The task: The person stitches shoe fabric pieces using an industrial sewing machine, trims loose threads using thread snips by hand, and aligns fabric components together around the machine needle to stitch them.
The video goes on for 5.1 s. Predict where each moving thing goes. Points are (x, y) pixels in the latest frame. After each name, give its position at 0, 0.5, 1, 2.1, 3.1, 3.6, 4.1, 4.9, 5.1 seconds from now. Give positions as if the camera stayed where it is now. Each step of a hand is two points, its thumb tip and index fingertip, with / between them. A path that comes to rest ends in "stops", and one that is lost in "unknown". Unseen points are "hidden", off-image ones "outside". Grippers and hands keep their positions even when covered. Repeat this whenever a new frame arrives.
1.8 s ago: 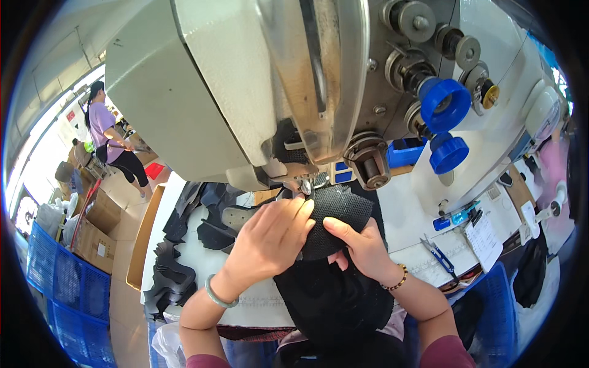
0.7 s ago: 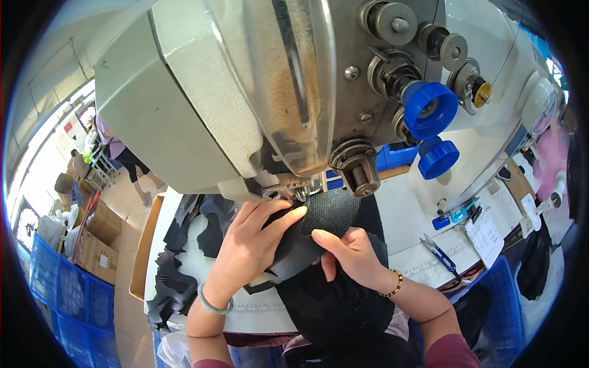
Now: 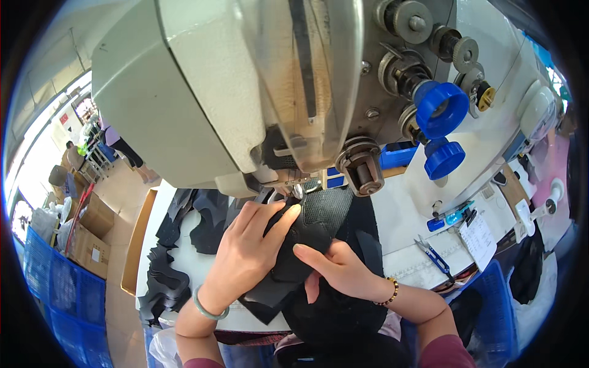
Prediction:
black mesh shoe upper with gray overlay: (294, 244) (299, 251) (303, 249) (308, 262) (309, 252) (311, 245) (314, 244) (305, 237) (307, 233)
left hand: (274, 238)/(291, 208) (286, 240)/(296, 208) (303, 235)/(298, 208) (296, 250)/(308, 239) (288, 252)/(305, 240) (289, 234)/(309, 228) (282, 235)/(298, 220) (287, 230)/(297, 216) (283, 227)/(292, 213)
right hand: (299, 248)/(293, 265) (315, 236)/(305, 236) (332, 214)/(319, 213) (355, 214)/(367, 228) (350, 213)/(363, 232) (350, 190)/(340, 203) (344, 198)/(342, 216) (341, 210)/(344, 230) (339, 211)/(344, 233)

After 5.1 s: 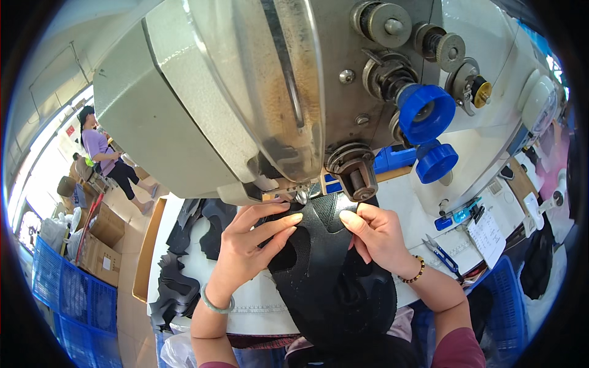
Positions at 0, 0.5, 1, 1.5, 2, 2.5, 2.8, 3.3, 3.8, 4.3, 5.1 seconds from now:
black mesh shoe upper with gray overlay: (313, 237) (311, 227) (308, 219) (309, 215) (303, 219) (302, 215) (307, 211) (312, 208) (321, 206) (333, 206) (356, 212)
left hand: (290, 232)/(297, 218) (312, 272)/(312, 244) (316, 255)/(323, 233) (312, 254)/(324, 237) (309, 254)/(320, 241) (303, 246)/(318, 235) (303, 238)/(315, 224) (305, 231)/(310, 215) (312, 222)/(310, 212) (304, 222)/(309, 213) (305, 215)/(294, 199)
right hand: (344, 215)/(350, 237) (337, 216)/(345, 237) (334, 239)/(326, 241) (336, 234)/(328, 238) (347, 187)/(345, 196) (351, 184)/(339, 191) (350, 174)/(341, 184) (351, 182)/(342, 173) (362, 187)/(349, 196) (359, 214)/(347, 210) (341, 225)/(333, 216)

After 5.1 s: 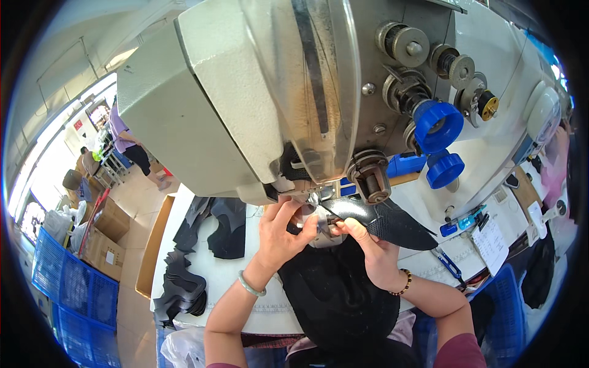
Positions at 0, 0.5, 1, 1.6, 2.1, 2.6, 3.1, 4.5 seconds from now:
black mesh shoe upper with gray overlay: (364, 215) (356, 212) (351, 204) (168, 127) (223, 201) (215, 214) stops
black mesh shoe upper: (339, 283) (339, 283) (339, 283) (339, 283) (333, 277) (331, 275) (316, 262) (344, 259)
left hand: (314, 217)/(303, 201) (320, 215)/(309, 203) (291, 159)/(291, 149) (135, 125)/(146, 129) (221, 208)/(215, 212) (250, 240)/(244, 229) (280, 267)/(305, 258) (308, 253)/(333, 236)
right hand: (349, 228)/(341, 219) (358, 224)/(350, 215) (378, 210)/(361, 223) (393, 169)/(381, 181) (324, 289)/(343, 246) (328, 272)/(345, 257) (325, 226)/(345, 243) (360, 206)/(362, 225)

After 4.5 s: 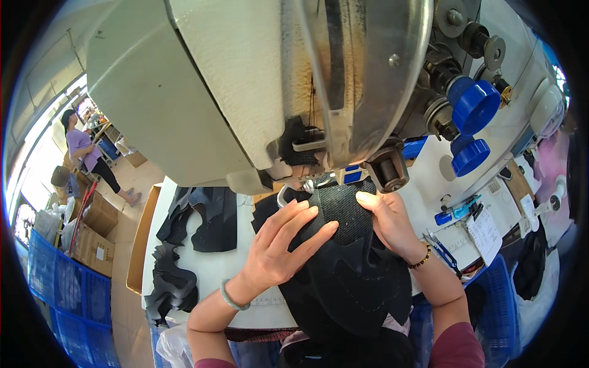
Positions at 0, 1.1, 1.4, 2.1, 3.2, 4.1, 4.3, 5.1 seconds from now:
black mesh shoe upper: (342, 248) (349, 252) (349, 251) (336, 236) (334, 224) (325, 220) (324, 219) (339, 211)
left hand: (304, 243)/(332, 225) (315, 258)/(330, 248) (309, 246)/(327, 235) (293, 220)/(314, 204) (328, 233)/(322, 205) (292, 210)/(294, 193) stops
right hand: (358, 192)/(360, 213) (365, 218)/(350, 207) (362, 207)/(350, 195) (359, 195)/(348, 180) (368, 200)/(352, 185) (349, 232)/(345, 223) (351, 230)/(348, 219) (323, 260)/(319, 221)

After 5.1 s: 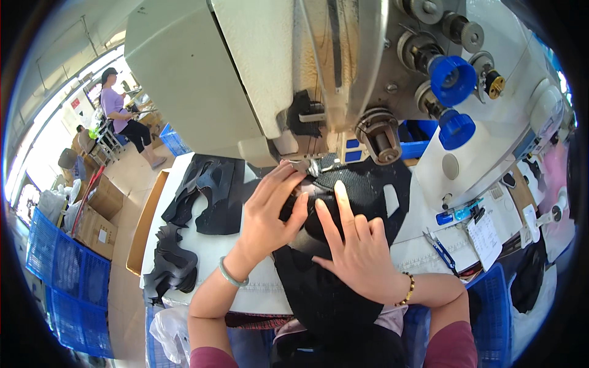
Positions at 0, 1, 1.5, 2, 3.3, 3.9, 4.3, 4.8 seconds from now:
black mesh shoe upper: (342, 198) (321, 196) (320, 192) (321, 191) (337, 194) (340, 207) (336, 219) (334, 224)
left hand: (302, 196)/(299, 176) (302, 215)/(316, 187) (312, 212)/(330, 198) (312, 207)/(325, 191) (314, 205)/(330, 190) (307, 210)/(323, 196) (305, 209)/(322, 197) (302, 208)/(318, 194)
right hand: (324, 247)/(323, 206) (365, 193)/(341, 180) (369, 191)/(345, 180) (365, 191)/(343, 177) (355, 193)/(343, 185) (345, 205)/(336, 199) (339, 210)/(336, 225) (334, 221)/(347, 240)

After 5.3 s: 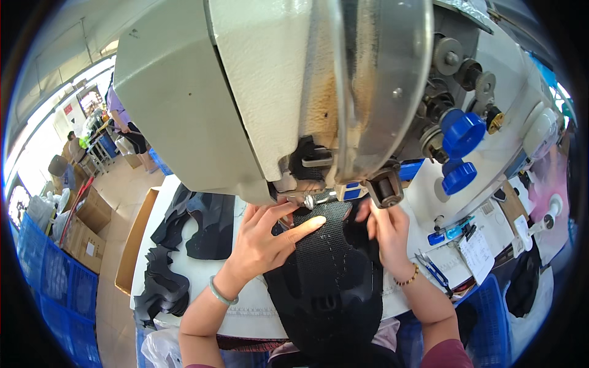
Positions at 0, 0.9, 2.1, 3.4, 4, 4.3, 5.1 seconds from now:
black mesh shoe upper: (327, 253) (359, 293) (300, 297) (328, 322) (340, 239) (344, 238) (340, 243)
gray curved overlay piece: hidden hidden (99, 283) (372, 320) (348, 242) (354, 250) (345, 252)
left hand: (286, 238)/(320, 221) (279, 269)/(278, 263) (83, 258)/(93, 257) (336, 302)/(332, 263) (315, 237)/(303, 224) (302, 246)/(285, 235) (289, 250)/(276, 237)
right hand: (373, 202)/(361, 204) outside/(362, 339) (336, 292)/(340, 273) (348, 285)/(347, 278) (364, 261)/(362, 256) (358, 263)/(362, 259) (350, 276)/(367, 262)

